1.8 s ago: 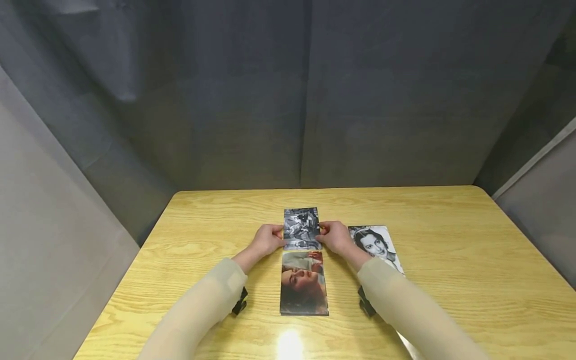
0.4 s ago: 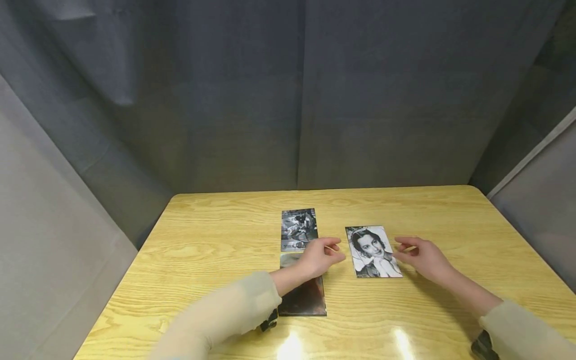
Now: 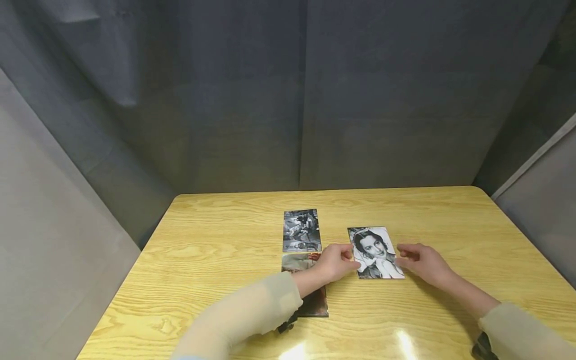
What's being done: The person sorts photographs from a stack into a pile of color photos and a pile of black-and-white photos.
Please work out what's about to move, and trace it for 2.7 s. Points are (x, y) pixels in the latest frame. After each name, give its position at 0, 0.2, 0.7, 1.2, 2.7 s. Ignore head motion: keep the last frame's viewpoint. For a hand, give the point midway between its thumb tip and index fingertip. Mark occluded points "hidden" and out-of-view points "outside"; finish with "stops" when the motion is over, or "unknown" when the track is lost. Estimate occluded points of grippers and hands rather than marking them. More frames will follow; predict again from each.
black-and-white close-up portrait photo of a woman: (375, 252) (375, 253) (376, 253) (376, 252) (372, 238)
right hand: (401, 251) (401, 253) (399, 254) (399, 254) (398, 239)

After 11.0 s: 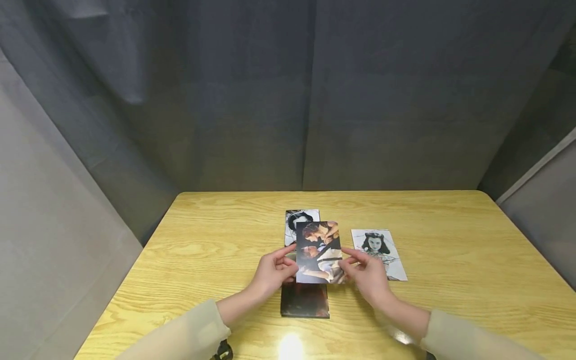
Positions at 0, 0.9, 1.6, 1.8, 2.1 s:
color photo of a couple, man in suspenders: (319, 252) (305, 281) stops
left hand: (305, 253) (291, 281) (292, 283) (294, 277) (311, 258)
right hand: (347, 255) (332, 284) (334, 284) (341, 276) (358, 249)

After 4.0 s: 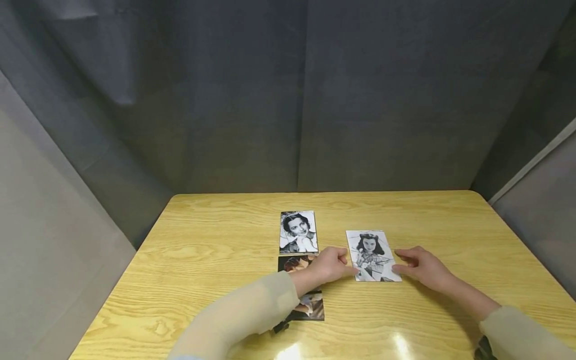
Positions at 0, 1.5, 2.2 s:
black-and-white photo of a woman with hair bows: (373, 255) (373, 252) (368, 244)
left hand: (360, 259) (362, 254) (354, 246)
right hand: (399, 258) (396, 254) (394, 242)

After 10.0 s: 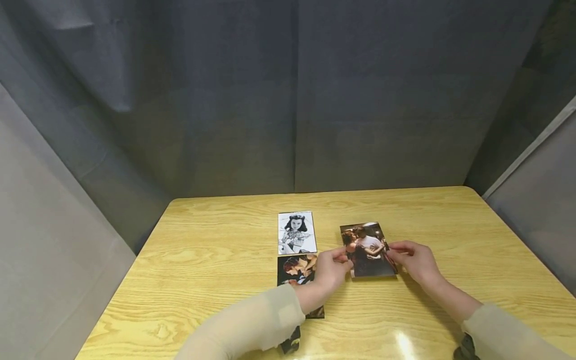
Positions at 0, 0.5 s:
left hand: (357, 253) (346, 247)

